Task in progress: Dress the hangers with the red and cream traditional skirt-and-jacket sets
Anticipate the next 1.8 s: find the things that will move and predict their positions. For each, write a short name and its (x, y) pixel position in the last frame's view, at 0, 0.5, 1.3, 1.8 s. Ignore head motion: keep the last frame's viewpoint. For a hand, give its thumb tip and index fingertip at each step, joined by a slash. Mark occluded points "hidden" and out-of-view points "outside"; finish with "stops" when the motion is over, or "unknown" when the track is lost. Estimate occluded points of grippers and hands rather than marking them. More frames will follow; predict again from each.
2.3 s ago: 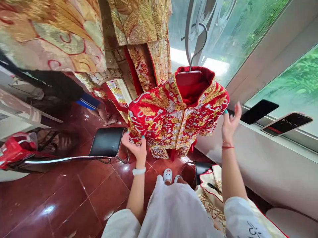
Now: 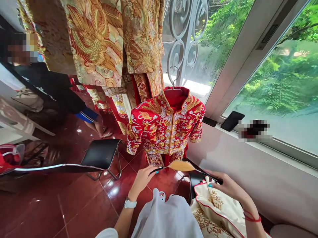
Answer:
wooden hanger with black arms: (181, 166) (185, 147) (174, 94) (168, 99)
left hand: (155, 171)/(160, 170) (154, 153)/(158, 150) (148, 103)/(150, 103) (144, 109)/(145, 108)
right hand: (207, 181)/(201, 169) (188, 127)/(180, 125) (180, 63)/(177, 76) (172, 68)/(171, 83)

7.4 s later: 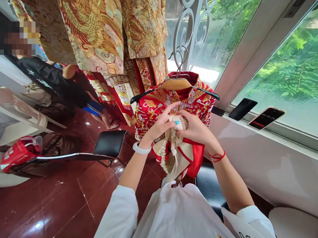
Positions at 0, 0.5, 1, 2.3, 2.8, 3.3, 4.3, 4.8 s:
cream skirt with red trim: (176, 152) (192, 154) (187, 150) (167, 147) (169, 136) (169, 133) (166, 128) (172, 130)
left hand: (176, 123)/(178, 103) (182, 159)/(184, 150) (153, 142)/(160, 135) (164, 128)/(165, 116) (136, 120)/(144, 111) (131, 116)/(144, 111) unknown
right hand: (178, 131)/(173, 118) (200, 131)/(190, 115) (217, 128)/(207, 111) (187, 147)/(184, 135) (203, 101)/(206, 89) (206, 95)/(211, 84) (207, 99)/(212, 86) (202, 104)/(204, 91)

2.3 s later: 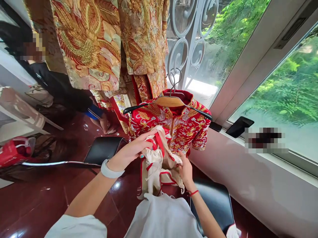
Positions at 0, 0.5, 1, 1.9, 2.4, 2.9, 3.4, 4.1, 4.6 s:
cream skirt with red trim: (159, 165) (161, 154) (162, 150) (159, 145) (165, 147) (170, 147) (173, 149) (175, 144) (172, 144)
left hand: (155, 148)/(158, 132) (129, 134)/(139, 124) (125, 128)/(139, 123) unknown
right hand: (181, 165)/(179, 151) (198, 120)/(202, 108) (202, 114)/(207, 103) (202, 119)/(207, 106) (197, 122)/(200, 109) (210, 131)/(214, 118) (219, 131)/(215, 127) (220, 105)/(226, 84) (205, 110)/(206, 104)

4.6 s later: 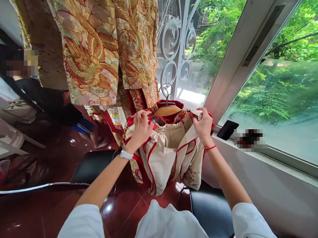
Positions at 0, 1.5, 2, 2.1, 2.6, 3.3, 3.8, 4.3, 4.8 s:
left hand: (153, 123)/(155, 114) (179, 111)/(182, 115) (178, 111)/(182, 113) (179, 110)/(183, 113) (181, 111)/(185, 111) (165, 153)/(164, 148) (167, 163)/(164, 158) (164, 176)/(165, 178) (171, 178)/(171, 175)
right hand: (196, 117)/(195, 112) (179, 132)/(180, 122) (216, 133)/(212, 123) (223, 130)/(219, 119) (205, 148)/(208, 137) (204, 150)/(207, 152) (174, 167)/(174, 167) (170, 158)/(171, 157) (173, 175)/(174, 178)

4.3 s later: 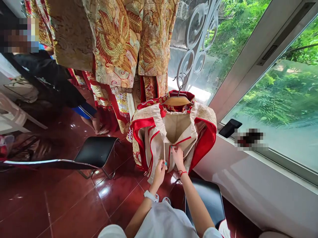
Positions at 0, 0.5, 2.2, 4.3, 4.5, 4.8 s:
left hand: (166, 162)/(166, 165) (173, 165)/(173, 162) (173, 161)/(170, 168) (174, 127)/(171, 134) (175, 125)/(170, 131) (173, 130)/(171, 136)
right hand: (173, 147)/(173, 147) (176, 162)/(176, 165) (171, 164)/(171, 168) (167, 157)/(168, 158) (169, 154)/(169, 154) (170, 156)/(169, 156)

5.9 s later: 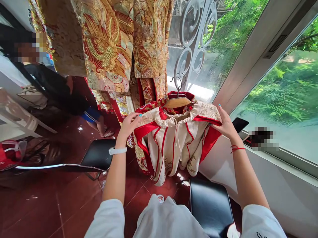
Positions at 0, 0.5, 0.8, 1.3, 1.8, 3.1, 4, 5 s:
left hand: (140, 117)/(141, 116) (143, 111)/(144, 115) (141, 108)/(142, 111) (173, 141)/(171, 135) (176, 133)/(175, 135) (187, 157)/(186, 164) (176, 179)/(180, 190) (165, 186)/(166, 194)
right hand: (212, 124)/(217, 107) (157, 124)/(158, 120) (153, 124)/(158, 126) (211, 123)/(212, 109) (214, 119)/(208, 112) (213, 124)/(205, 112) (166, 135)/(164, 137) (162, 123)/(166, 126)

